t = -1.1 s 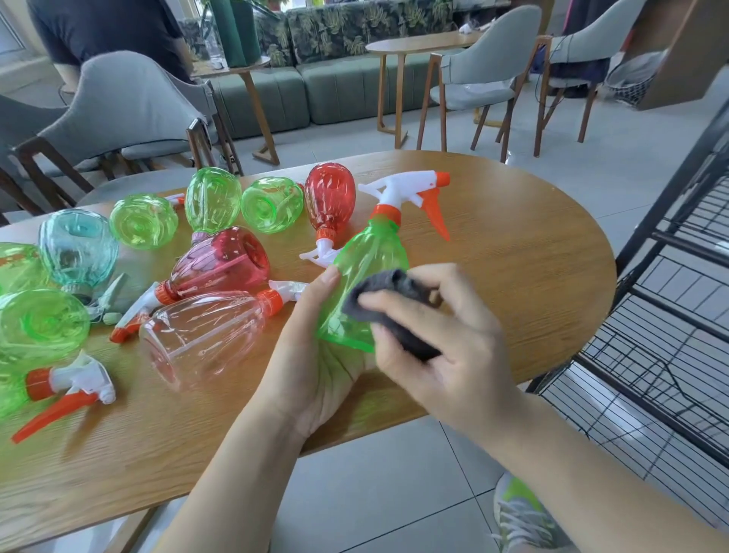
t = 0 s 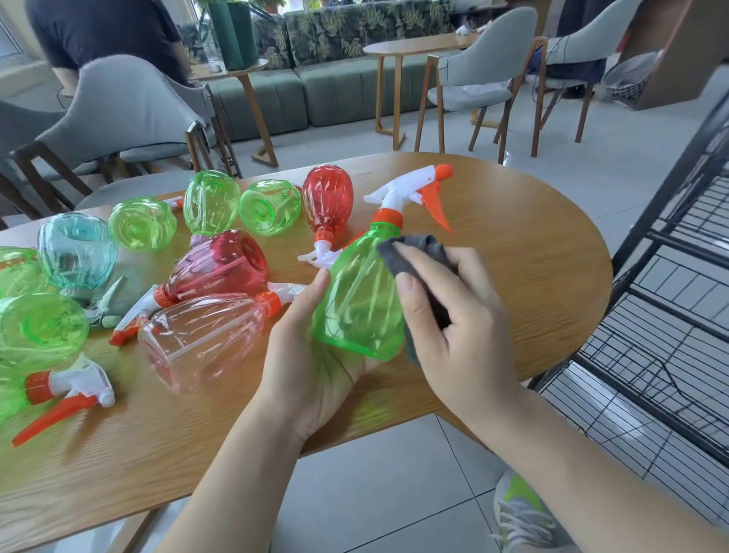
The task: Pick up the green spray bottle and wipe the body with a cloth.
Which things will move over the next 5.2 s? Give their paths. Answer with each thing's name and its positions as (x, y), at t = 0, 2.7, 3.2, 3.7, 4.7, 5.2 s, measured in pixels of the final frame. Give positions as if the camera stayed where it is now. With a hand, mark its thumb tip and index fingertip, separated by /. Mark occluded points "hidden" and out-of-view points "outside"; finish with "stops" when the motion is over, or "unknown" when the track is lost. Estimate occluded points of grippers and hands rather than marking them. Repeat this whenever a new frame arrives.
green spray bottle with white and orange trigger: (367, 279) hidden hidden (372, 259) (395, 273) (391, 274)
dark gray cloth: (419, 274) hidden hidden (484, 269) (440, 206) (433, 217)

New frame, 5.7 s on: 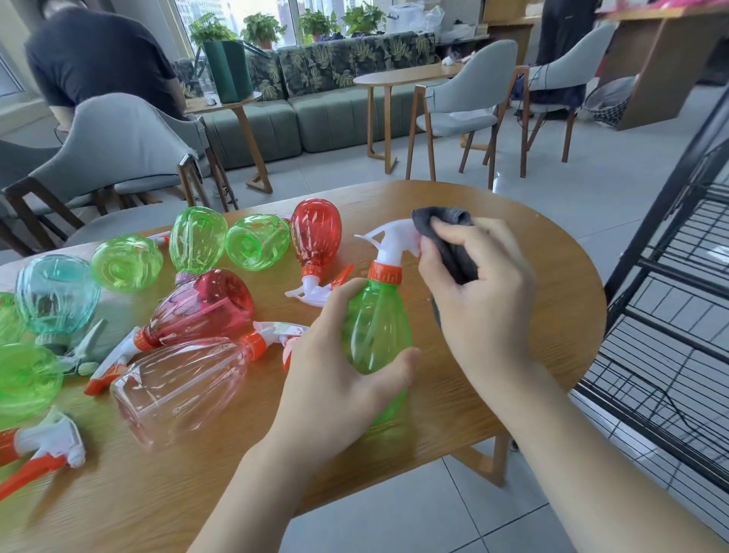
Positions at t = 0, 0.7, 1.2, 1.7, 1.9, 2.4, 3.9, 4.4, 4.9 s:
green spray bottle with white and orange trigger: (377, 319) (355, 311) (365, 317) (368, 319) (357, 316) (380, 323) (408, 318) (413, 335) (390, 312)
dark gray cloth: (449, 245) (428, 290) (437, 283) (446, 294) (446, 317) (478, 264) (445, 330) (463, 326) (436, 294)
left hand: (418, 361)/(380, 288) (396, 347)/(361, 290) (403, 356)/(365, 284) (405, 359)/(369, 285) (398, 354)/(361, 284) (411, 368)/(380, 283) (449, 408)/(400, 279) (441, 398)/(417, 287) (429, 360)/(395, 278)
right hand: (440, 239)/(444, 227) (424, 291)/(427, 283) (445, 233)/(432, 222) (436, 255)/(420, 238) (426, 290)/(409, 278) (473, 234)/(455, 214) (402, 261)/(418, 270) (410, 282)/(404, 280) (417, 269)/(409, 263)

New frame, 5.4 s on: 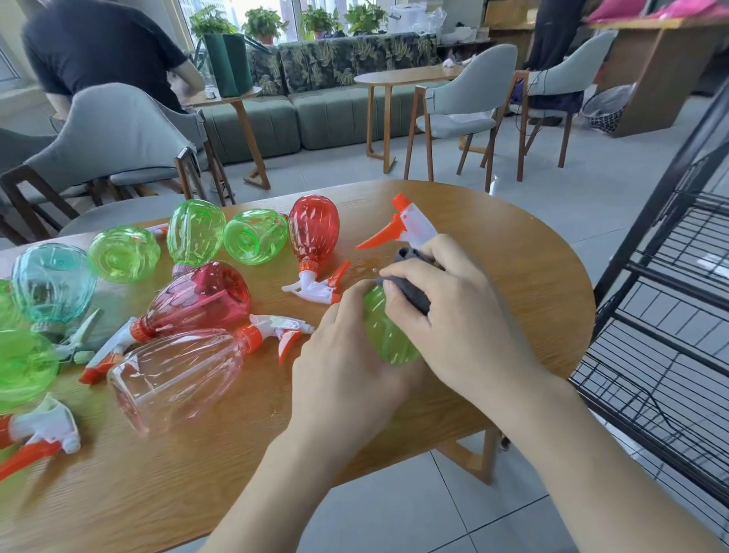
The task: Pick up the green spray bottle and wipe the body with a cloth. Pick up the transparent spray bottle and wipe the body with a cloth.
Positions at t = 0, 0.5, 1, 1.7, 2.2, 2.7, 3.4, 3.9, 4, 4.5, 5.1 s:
green spray bottle with white and orange trigger: (388, 322) (395, 311) (399, 314) (393, 310) (388, 308) (383, 309) (380, 309) (398, 304) (417, 290) (452, 199) (456, 176)
dark gray cloth: (410, 285) (454, 259) (442, 240) (448, 229) (438, 253) (429, 280) (425, 277) (468, 304) (480, 303) (523, 274) (520, 266)
left hand: (433, 357)/(386, 277) (424, 356)/(375, 278) (426, 359)/(380, 275) (421, 359)/(375, 280) (419, 356)/(372, 278) (416, 355)/(370, 278) (416, 351)/(364, 278) (434, 347)/(377, 272) (456, 321)/(394, 255) (478, 227)/(431, 190) (483, 198)/(431, 166)
right hand: (392, 281)/(386, 274) (434, 241)/(433, 223) (428, 232)/(432, 217) (438, 226)/(442, 209) (426, 253)/(425, 238) (411, 265)/(412, 251) (416, 264)/(417, 249) (451, 276)/(451, 262) (469, 265)/(467, 253) (510, 237)/(515, 231) (516, 228)/(511, 224)

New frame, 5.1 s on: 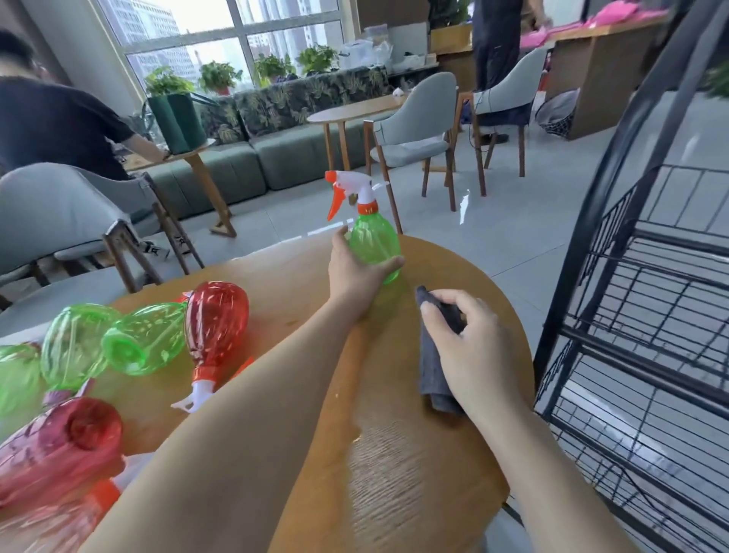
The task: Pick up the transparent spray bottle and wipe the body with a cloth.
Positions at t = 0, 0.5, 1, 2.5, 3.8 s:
dark gray cloth: (439, 348) (334, 434) outside (214, 487) (179, 542)
transparent pinkish spray bottle: (57, 525) (57, 525) (59, 519) (246, 402) (264, 403)
left hand: (404, 257)/(346, 226) (302, 350)/(249, 300) outside outside/(163, 450) (118, 488)/(185, 449)
right hand: (427, 303)/(422, 298) (312, 373)/(309, 366) outside (180, 464)/(184, 417) (154, 539)/(147, 510)

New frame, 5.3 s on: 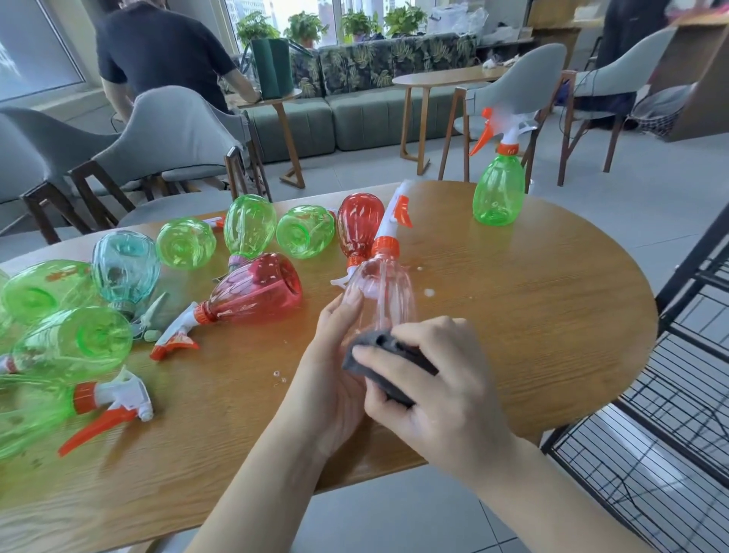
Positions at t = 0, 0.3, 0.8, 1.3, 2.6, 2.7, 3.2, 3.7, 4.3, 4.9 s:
dark gray cloth: (390, 363) (408, 337) (442, 321) (401, 348) (444, 323) (434, 334) (415, 344) (394, 355) (447, 320) (392, 374)
transparent pinkish spray bottle: (382, 296) (384, 297) (389, 309) (379, 296) (388, 313) (381, 309) (378, 294) (373, 293) (391, 311) (382, 300)
left hand: (362, 291)/(383, 306) (364, 295)/(407, 295) (382, 307)/(404, 289) (347, 292)/(408, 311) (375, 301)/(409, 294) (376, 296)/(406, 292) (355, 291)/(406, 297) (346, 281)/(400, 299) (391, 310)/(400, 286) (349, 291)/(404, 304)
right hand: (378, 353)/(366, 338) (399, 327)/(386, 309) (430, 299)/(420, 278) (389, 341)/(379, 322) (424, 304)/(417, 281) (417, 315)/(410, 292) (403, 338)/(395, 316) (383, 348)/(368, 333) (433, 297)/(425, 271) (380, 364)/(364, 346)

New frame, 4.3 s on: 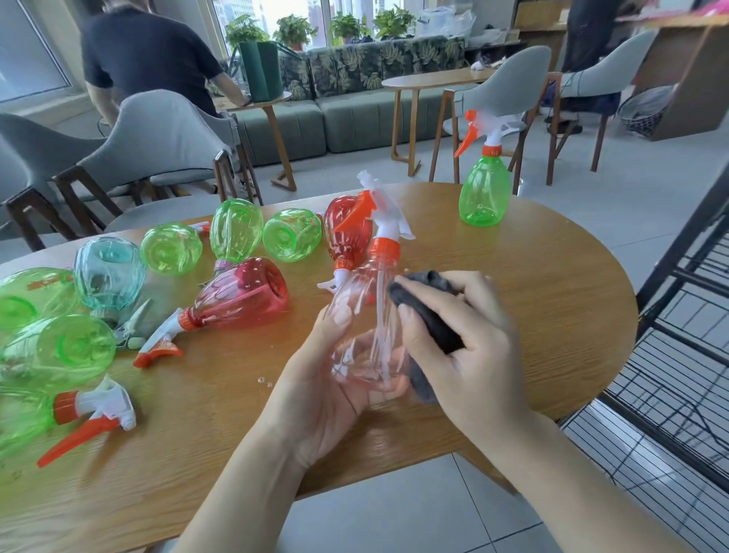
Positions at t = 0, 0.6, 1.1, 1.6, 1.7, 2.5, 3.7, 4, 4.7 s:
dark gray cloth: (427, 322) (374, 376) (433, 321) (430, 326) (418, 340) (416, 333) (424, 329) (397, 361) (414, 344)
transparent pinkish spray bottle: (371, 314) (362, 302) (378, 316) (374, 316) (365, 306) (362, 311) (368, 314) (364, 304) (358, 305)
left hand: (368, 313)/(381, 288) (329, 294)/(383, 306) (353, 306)/(393, 299) (358, 303)/(391, 293) (350, 301)/(385, 290) (355, 297)/(393, 290) (354, 305)/(392, 298) (348, 294)/(388, 303) (341, 294)/(391, 294)
right hand: (412, 299)/(405, 273) (361, 367)/(345, 349) (424, 287)/(414, 265) (410, 306)/(404, 283) (400, 319)/(396, 297) (398, 312)/(392, 285) (411, 307)/(400, 282) (381, 350)/(377, 334) (400, 327)/(391, 309)

